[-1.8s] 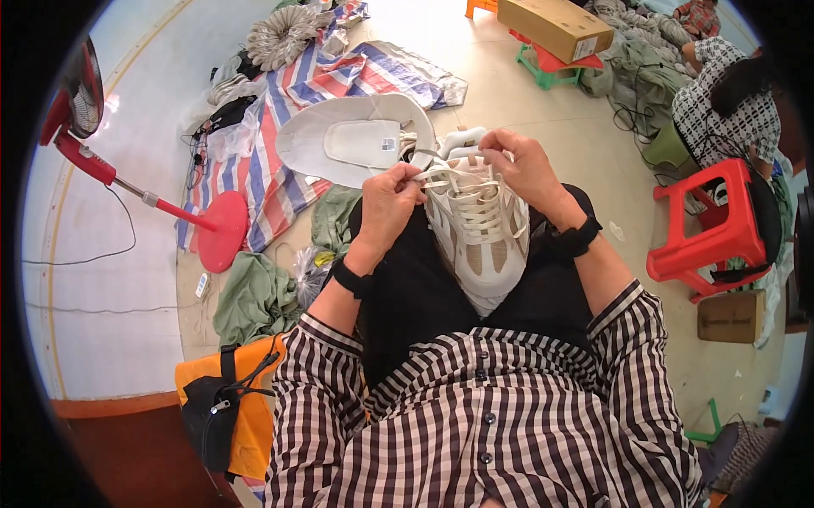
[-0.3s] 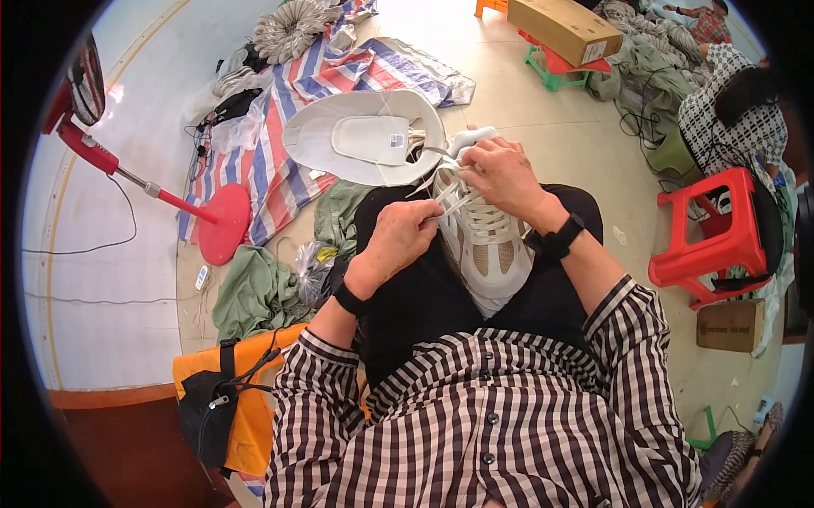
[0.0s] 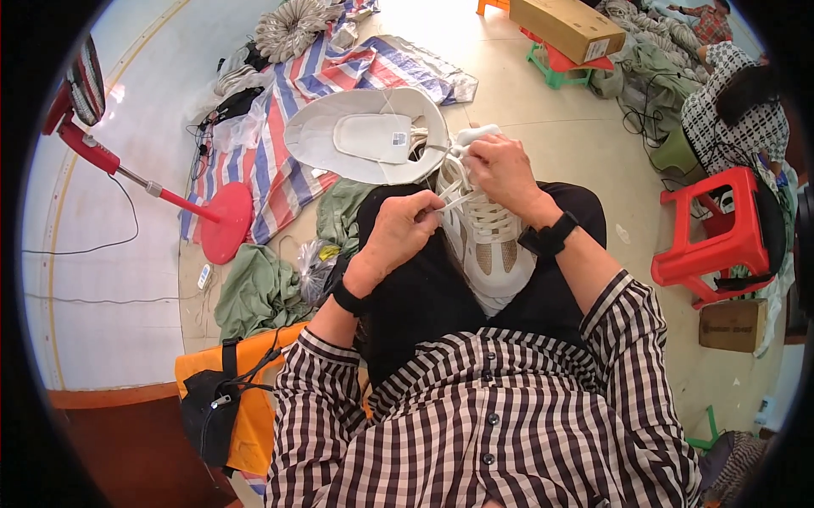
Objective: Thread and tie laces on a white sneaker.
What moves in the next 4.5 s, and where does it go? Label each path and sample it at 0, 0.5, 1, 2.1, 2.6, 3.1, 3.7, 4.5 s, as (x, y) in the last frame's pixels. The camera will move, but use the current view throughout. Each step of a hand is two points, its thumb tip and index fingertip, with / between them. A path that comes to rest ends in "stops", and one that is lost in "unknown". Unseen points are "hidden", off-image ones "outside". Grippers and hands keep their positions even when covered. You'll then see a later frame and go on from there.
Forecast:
cream shoelace: (463, 198) (492, 174) (493, 177) (487, 181) (490, 183) (492, 183) (487, 181) (478, 179)
left hand: (435, 214)/(441, 207) (455, 185)/(462, 180) (447, 180)/(458, 170) (458, 185)/(461, 179) (465, 184)/(463, 180) (484, 164)/(487, 162) (482, 177)/(478, 178) (463, 167)/(459, 165)
right hand: (468, 161)/(473, 161) (549, 131)/(548, 142) (554, 150)/(548, 158) (520, 179)/(513, 171) (522, 172)/(516, 167) (512, 176)/(513, 175) (502, 179)/(503, 176) (518, 164)/(511, 154)

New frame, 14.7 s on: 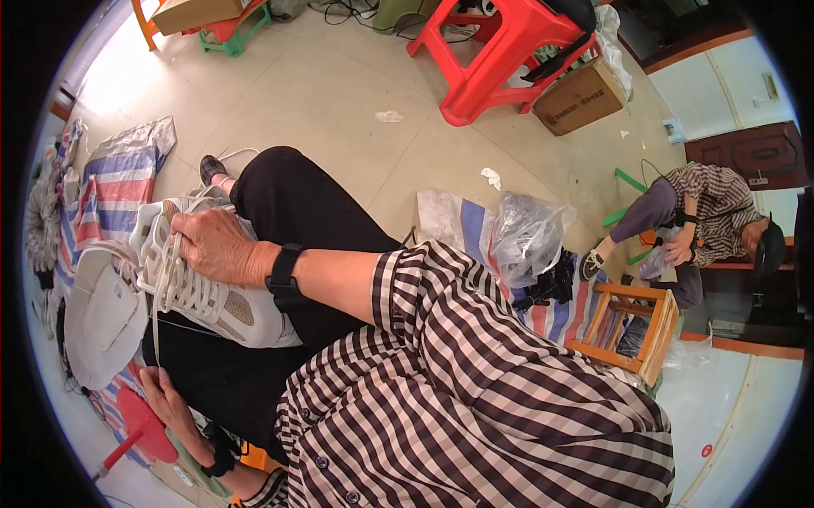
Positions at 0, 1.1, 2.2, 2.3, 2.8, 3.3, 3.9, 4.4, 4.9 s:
cream shoelace: (165, 277) (164, 274) (172, 280) (180, 270) stops
left hand: (156, 368)/(158, 373) (157, 364)/(157, 368) (167, 392)/(167, 396) (169, 395)/(169, 398) (174, 345)/(172, 345) (202, 361)/(196, 355) (201, 360)/(196, 354) (201, 361)/(196, 355) (209, 360)/(205, 356)
right hand: (184, 240)/(181, 236) (185, 240)/(182, 235) (191, 243)/(194, 238) (200, 249)/(204, 244) (295, 236)/(283, 224) (335, 278)/(310, 265) (310, 273)/(295, 260) (310, 273)/(296, 259) (321, 268)/(304, 253)

